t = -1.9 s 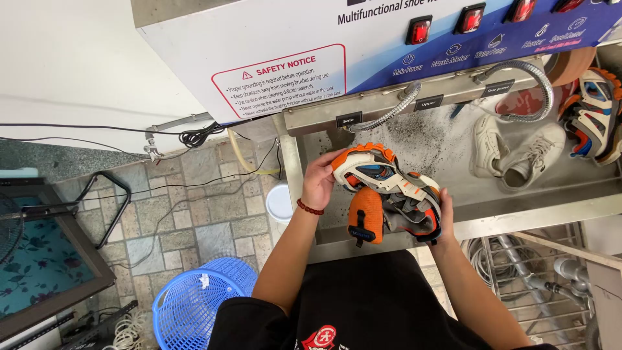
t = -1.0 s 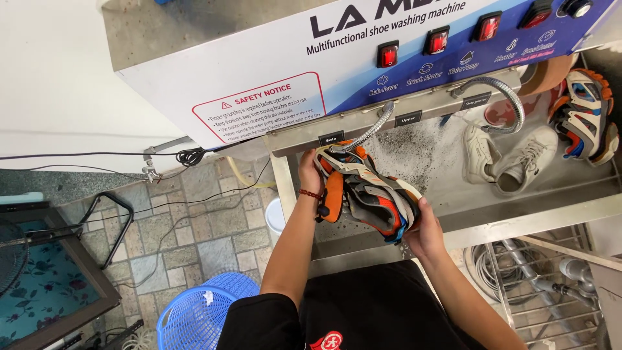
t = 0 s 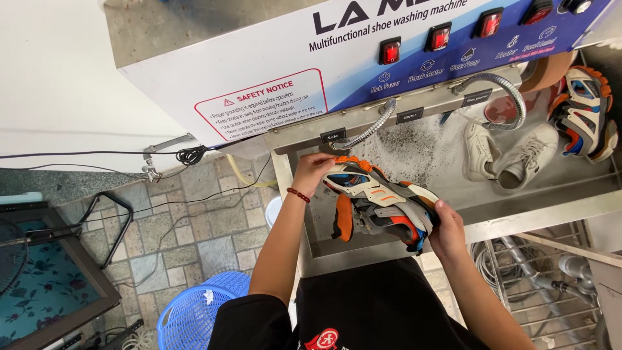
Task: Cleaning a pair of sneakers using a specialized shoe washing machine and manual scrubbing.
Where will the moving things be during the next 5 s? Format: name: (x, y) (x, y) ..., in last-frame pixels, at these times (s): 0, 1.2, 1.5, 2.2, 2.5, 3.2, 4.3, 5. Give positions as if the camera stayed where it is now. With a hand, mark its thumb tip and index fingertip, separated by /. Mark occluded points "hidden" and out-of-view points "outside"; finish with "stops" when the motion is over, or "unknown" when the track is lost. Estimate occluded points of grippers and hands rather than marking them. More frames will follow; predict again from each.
orange, white and black chunky sneaker: (381, 202) (385, 201) (376, 197) (364, 192) (363, 193) (354, 197) (362, 186) (353, 211)
flexible braided metal hose: (515, 95) (515, 95) (515, 95) (515, 95) (515, 95) (515, 95) (515, 95) (474, 92)
left hand: (334, 162)/(336, 158) (359, 199)/(355, 157) (360, 194)/(348, 156) (327, 144)/(333, 144) (319, 152)/(332, 148) (326, 167)/(329, 157) (363, 205)/(340, 160) (356, 233)/(326, 201)
right hand: (441, 202)/(427, 200) (423, 185)/(399, 186) (410, 180)/(391, 183) (397, 210)/(385, 208) (395, 214)/(379, 209) (374, 202)/(352, 204) (376, 215)/(378, 199) (423, 129)/(412, 128)

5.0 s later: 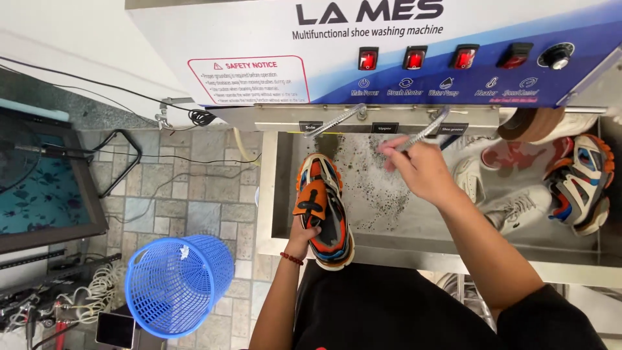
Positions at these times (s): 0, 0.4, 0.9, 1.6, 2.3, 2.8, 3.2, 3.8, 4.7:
orange, white and black chunky sneaker: (324, 210) (318, 204) (305, 200) (312, 192) (333, 196) (355, 193) (364, 187) (349, 171) (360, 162)
flexible braided metal hose: (428, 130) (409, 129) (417, 140) (424, 145) stops
left hand: (319, 230)/(303, 194) (311, 223)/(297, 185) (295, 218)/(289, 177) (306, 210)/(296, 167) (318, 206)/(314, 169) (336, 163)/(345, 161) (337, 160)/(344, 154) (367, 198)/(323, 167) (351, 128)/(352, 127)
right hand: (392, 152)/(384, 148) (376, 137)/(373, 141) (384, 141)/(380, 146) (333, 198)/(358, 174) (344, 220)/(356, 190) (371, 195)/(388, 177) (389, 173)/(389, 161) (367, 143)/(362, 143) (405, 127)/(386, 122)

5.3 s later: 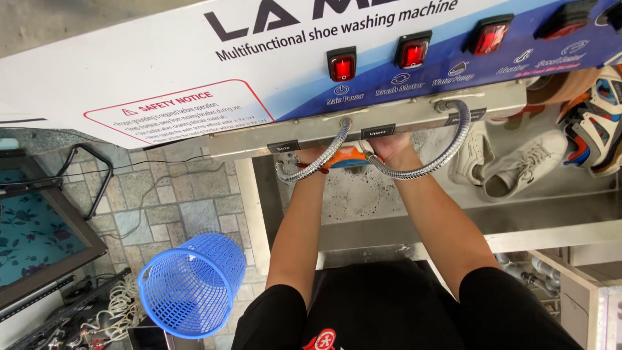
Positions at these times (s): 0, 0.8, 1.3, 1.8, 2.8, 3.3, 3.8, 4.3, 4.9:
orange, white and black chunky sneaker: (348, 157) (356, 175) (357, 173) (358, 181) (353, 168) (351, 175) (354, 153) (357, 161) (355, 155)
left hand: (297, 139)/(314, 125) (298, 142)/(318, 130) (334, 137)/(338, 132) (344, 143)/(345, 138) (333, 140)/(332, 140) (319, 130)/(325, 125) (342, 151)/(354, 143) (339, 155)/(341, 139) (334, 154)/(336, 138)
right hand: (408, 103)/(369, 97) (407, 121)/(377, 119) (366, 135)/(361, 128) (354, 148)/(352, 140) (373, 124)/(368, 123) (352, 154)/(349, 152) (369, 130)/(360, 128) (369, 136)/(359, 134) (371, 134)/(363, 132)

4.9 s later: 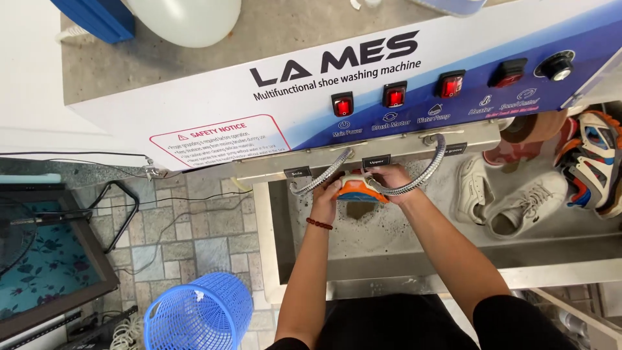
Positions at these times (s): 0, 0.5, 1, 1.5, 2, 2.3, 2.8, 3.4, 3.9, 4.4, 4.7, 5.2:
orange, white and black chunky sneaker: (359, 188) (356, 190) (361, 183) (361, 183) (364, 198) (366, 193) (365, 184) (369, 193) (368, 189) (361, 188) (363, 189) (364, 207)
left hand: (339, 185)/(341, 173) (365, 198)/(340, 175) (368, 196)/(344, 174) (371, 191)/(350, 177) (370, 219)/(346, 200) (350, 179)/(355, 174) (349, 167)/(356, 170) (353, 168)/(357, 166) (348, 167)/(349, 156) (338, 162)/(336, 153) (345, 165)/(344, 153) (353, 161)/(356, 157)
right hand: (372, 169)/(365, 167) (373, 162)/(367, 159) (377, 161)/(370, 162) (375, 144)/(366, 139) (372, 178)/(360, 175) (370, 171)/(362, 172) (376, 166)/(368, 166) (370, 181)/(366, 175) (362, 170)/(356, 166) (364, 162)/(360, 162) (367, 170)/(360, 168) (366, 201)/(362, 197)

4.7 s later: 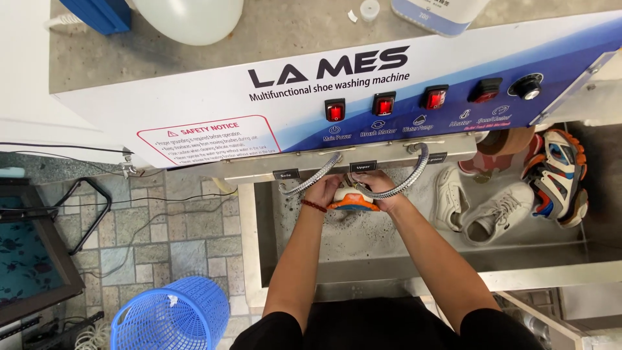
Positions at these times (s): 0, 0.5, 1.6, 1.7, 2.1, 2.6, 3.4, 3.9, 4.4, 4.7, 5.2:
orange, white and black chunky sneaker: (352, 196) (352, 214) (357, 204) (351, 190) (359, 210) (358, 214) (358, 217) (364, 240) (355, 235) (348, 240) (357, 236)
left hand: (334, 172)/(333, 161) (342, 169)/(345, 165) (335, 170)/(333, 166) (326, 166)/(328, 163) (334, 184)/(336, 179) (342, 184)/(341, 177) (338, 192)/(337, 187) (347, 228)/(344, 219) (353, 241)/(345, 243) (349, 246)/(340, 235) (336, 257)/(334, 221)
right hand: (356, 178)/(350, 176) (355, 208)/(350, 204) (361, 180)/(357, 181) (362, 167)/(355, 167) (364, 189)/(357, 186) (357, 211)/(354, 202) (354, 205)/(353, 197) (362, 228)/(358, 225) (357, 251)/(355, 221) (355, 232)/(358, 217) (373, 201)/(377, 199)

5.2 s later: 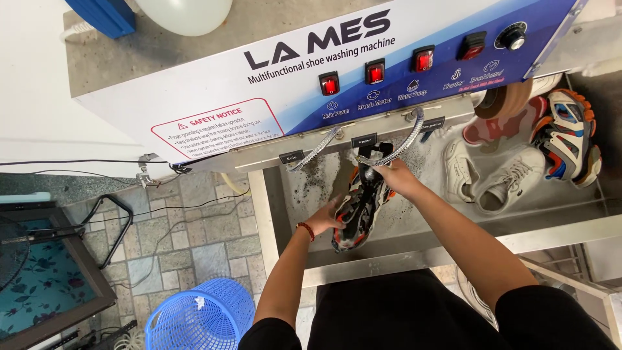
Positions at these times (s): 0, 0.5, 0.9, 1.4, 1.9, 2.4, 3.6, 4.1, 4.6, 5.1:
orange, white and black chunky sneaker: (363, 202) (344, 209) (343, 212) (339, 210) (344, 211) (339, 211) (350, 207) (344, 196) (346, 187) (340, 202)
left hand: (344, 225)/(339, 192) (332, 229)/(328, 198) (333, 231)/(321, 200) (328, 226)/(320, 200) (332, 233)/(322, 202) (329, 225)/(318, 198) (333, 215)/(336, 196) (327, 198)/(331, 184) (328, 182)/(326, 167) (331, 220)/(319, 187)
right hand: (375, 164)/(379, 164) (353, 158)/(351, 158) (356, 161)/(352, 153) (369, 129)/(345, 129) (382, 138)/(349, 140) (368, 131)/(346, 129) (367, 149)/(359, 147) (356, 145)/(352, 138) (359, 129)/(355, 127) (355, 150)/(352, 143)

